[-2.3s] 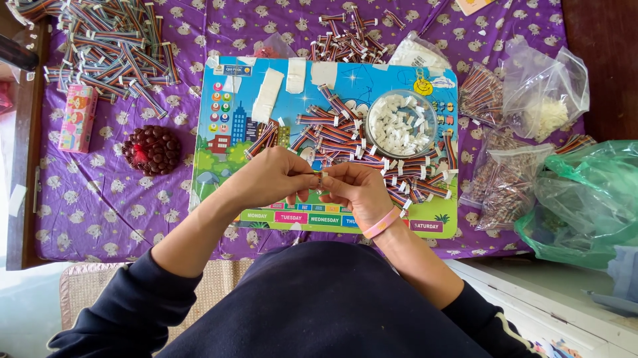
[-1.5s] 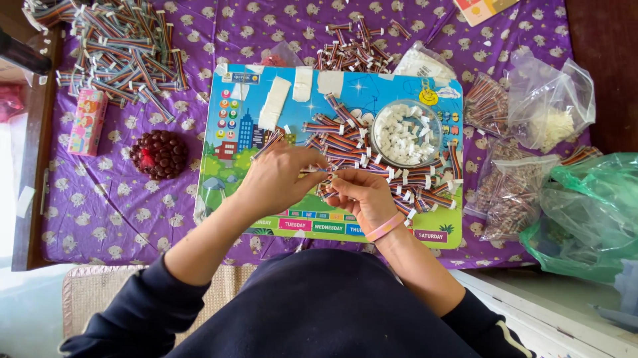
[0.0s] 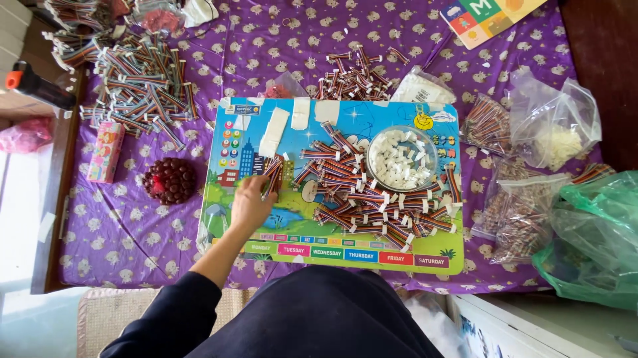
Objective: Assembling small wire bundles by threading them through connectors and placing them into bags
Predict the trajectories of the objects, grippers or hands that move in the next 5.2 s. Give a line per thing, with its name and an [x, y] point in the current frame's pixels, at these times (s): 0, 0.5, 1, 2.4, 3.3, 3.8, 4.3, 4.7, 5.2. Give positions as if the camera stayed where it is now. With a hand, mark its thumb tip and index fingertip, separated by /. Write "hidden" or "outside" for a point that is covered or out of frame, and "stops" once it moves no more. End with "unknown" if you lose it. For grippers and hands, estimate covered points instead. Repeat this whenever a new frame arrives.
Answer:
multicolored ribbon wire bundle: hidden [260, 178] [285, 174] [311, 162] [333, 158] [319, 165] [309, 190] [314, 227] [307, 235]
left hand: [277, 196]/[270, 181] [260, 188]/[259, 187] [283, 174]/[292, 179] [317, 175]/[320, 173] [341, 171]/[344, 174] [331, 176]/[338, 186] [299, 165]/[309, 164] [328, 205]/[335, 210] [326, 210]/[328, 225]

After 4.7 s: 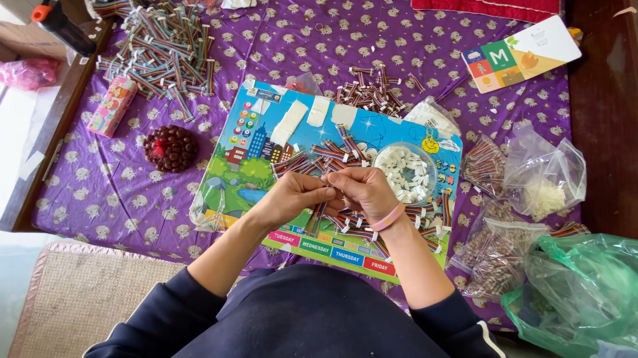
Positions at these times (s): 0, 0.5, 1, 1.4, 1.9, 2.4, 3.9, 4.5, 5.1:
multicolored ribbon wire bundle: [318, 210] [310, 215] [298, 205] [310, 223] [303, 225] [297, 217] [317, 200] [323, 191] hidden
small white plastic connector: hidden hidden [332, 192] [331, 202] [331, 206] [330, 207] [329, 199] [338, 190] hidden
left hand: [336, 192]/[340, 198] [335, 194]/[334, 208] [319, 187]/[323, 193] [328, 205]/[332, 212] [328, 211]/[333, 216] [320, 210]/[322, 218] [319, 204]/[324, 215] [312, 183]/[315, 189] [284, 178]/[282, 181]
right hand: [329, 176]/[325, 180] [323, 184]/[321, 180] [343, 191]/[334, 177] [332, 208]/[327, 197] [337, 208]/[331, 200] [337, 208]/[331, 201] [326, 205]/[328, 197] [338, 194]/[339, 190] [340, 183]/[335, 183]

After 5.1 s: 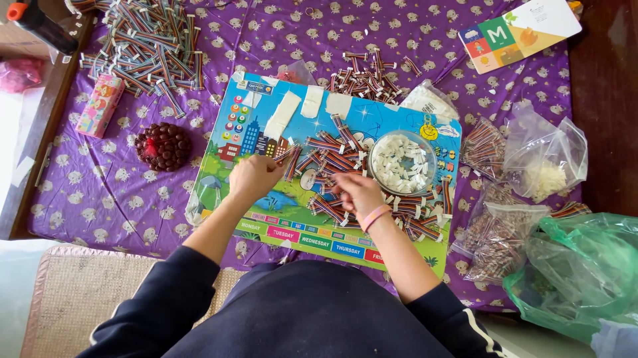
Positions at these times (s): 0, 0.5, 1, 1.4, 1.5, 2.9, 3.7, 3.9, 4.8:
multicolored ribbon wire bundle: [282, 157] [310, 163] [313, 178] [315, 205] [313, 206] [300, 207] [287, 217] [287, 217] [285, 225]
small white plastic connector: hidden hidden hidden hidden hidden [327, 186] [326, 201] [326, 204] [326, 212]
left hand: [280, 173]/[279, 176] [320, 182]/[322, 183] [310, 152]/[319, 154] [331, 184]/[333, 192] [331, 184]/[327, 197] [323, 191]/[326, 191] [316, 213]/[321, 212] [317, 215]/[322, 214] [316, 224]/[320, 224]
right hand: [338, 176]/[333, 176] [315, 191]/[314, 193] [316, 201]/[317, 203] [327, 163]/[329, 177] [323, 168]/[323, 175] [333, 191]/[329, 179] [335, 203]/[327, 198] [333, 207]/[325, 200] [334, 215]/[324, 204]

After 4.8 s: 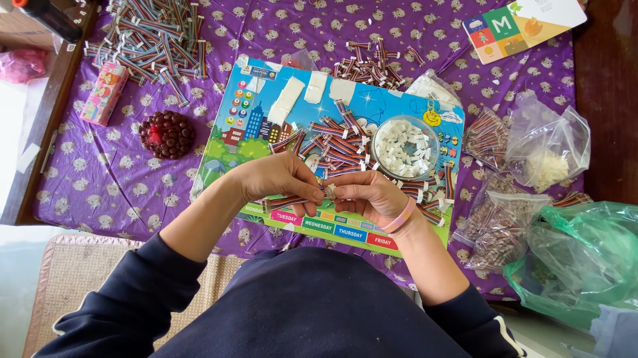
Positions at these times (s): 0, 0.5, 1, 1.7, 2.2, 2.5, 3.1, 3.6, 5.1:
multicolored ribbon wire bundle: [290, 201] [288, 199] [288, 196] [314, 174] [316, 178] [329, 169] hidden hidden hidden
multicolored ribbon wire bundle: hidden hidden hidden hidden hidden hidden [279, 143] [308, 133] [318, 185]
small white plastic connector: [330, 189] [327, 187] [322, 184] [326, 172] [325, 176] hidden hidden hidden hidden
left hand: [321, 199]/[324, 200] [320, 196]/[323, 198] [316, 191]/[319, 196] [317, 177]/[322, 193] [316, 176]/[315, 192] [329, 172]/[334, 181] [275, 152]/[273, 152] [307, 133]/[311, 128] [340, 164]/[343, 171]
right hand: [338, 192]/[328, 182] [333, 190]/[327, 181] [322, 191]/[322, 183] [322, 178]/[324, 170] [321, 180]/[322, 174] [340, 172]/[342, 165] [394, 160]/[397, 161] [354, 145]/[354, 142] [332, 152]/[329, 156]

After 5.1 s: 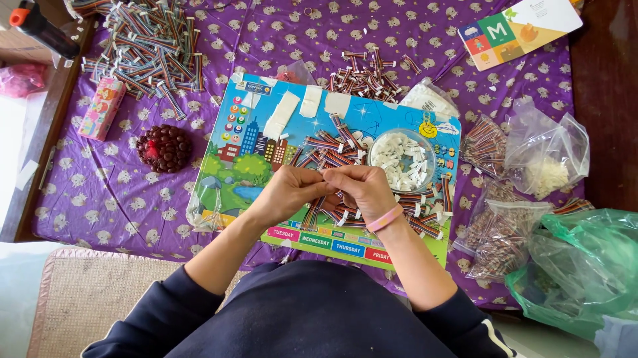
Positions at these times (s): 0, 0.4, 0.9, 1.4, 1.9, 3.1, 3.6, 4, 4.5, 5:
multicolored ribbon wire bundle: [314, 208] [311, 210] [307, 213] [297, 199] [303, 220] [294, 204] [293, 205] [292, 209] [290, 212] [306, 209]
left hand: [336, 187]/[339, 194] [333, 189]/[331, 200] [334, 191]/[338, 198] [322, 177]/[326, 178] [331, 209]/[335, 212] [324, 203]/[326, 204] [323, 206]/[325, 207] [321, 209]/[324, 210] [321, 211]/[323, 213] [319, 203]/[324, 209]
right hand: [328, 173]/[326, 177] [332, 168]/[323, 175] [324, 175]/[322, 176] [344, 188]/[333, 171] [334, 195]/[330, 192] [343, 198]/[333, 190] [342, 198]/[333, 192] [338, 201]/[331, 194] [331, 207]/[329, 199] [323, 201]/[324, 194]

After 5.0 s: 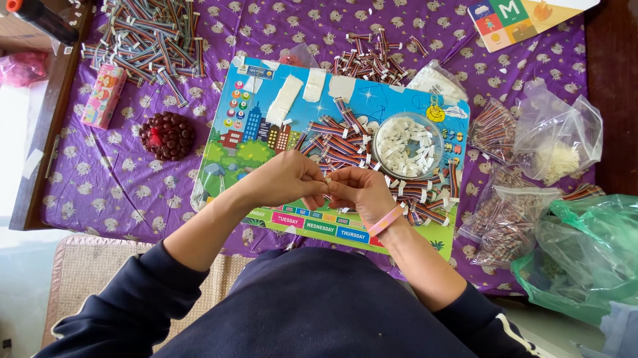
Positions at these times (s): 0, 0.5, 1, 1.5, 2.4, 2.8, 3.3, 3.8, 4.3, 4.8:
multicolored ribbon wire bundle: [309, 195] [320, 176] [322, 178] [319, 184] [329, 175] hidden hidden hidden hidden hidden
multicolored ribbon wire bundle: hidden hidden hidden hidden hidden [300, 145] [291, 153] [317, 141] [323, 147] [320, 155]
left hand: [322, 188]/[328, 195] [324, 176]/[326, 183] [326, 177]/[332, 183] [319, 187]/[323, 195] [332, 172]/[334, 185] [305, 156]/[300, 151] [288, 157]/[286, 164] [319, 158]/[315, 158] [327, 156]/[330, 160] [328, 149]/[329, 156]
right hand: [327, 187]/[327, 180] [331, 181]/[332, 176] [333, 182]/[332, 177] [326, 187]/[326, 181] [336, 177]/[337, 171] [389, 161]/[394, 160] [389, 161]/[388, 172] [381, 147]/[381, 147] [330, 166]/[326, 174] [319, 183]/[319, 191]

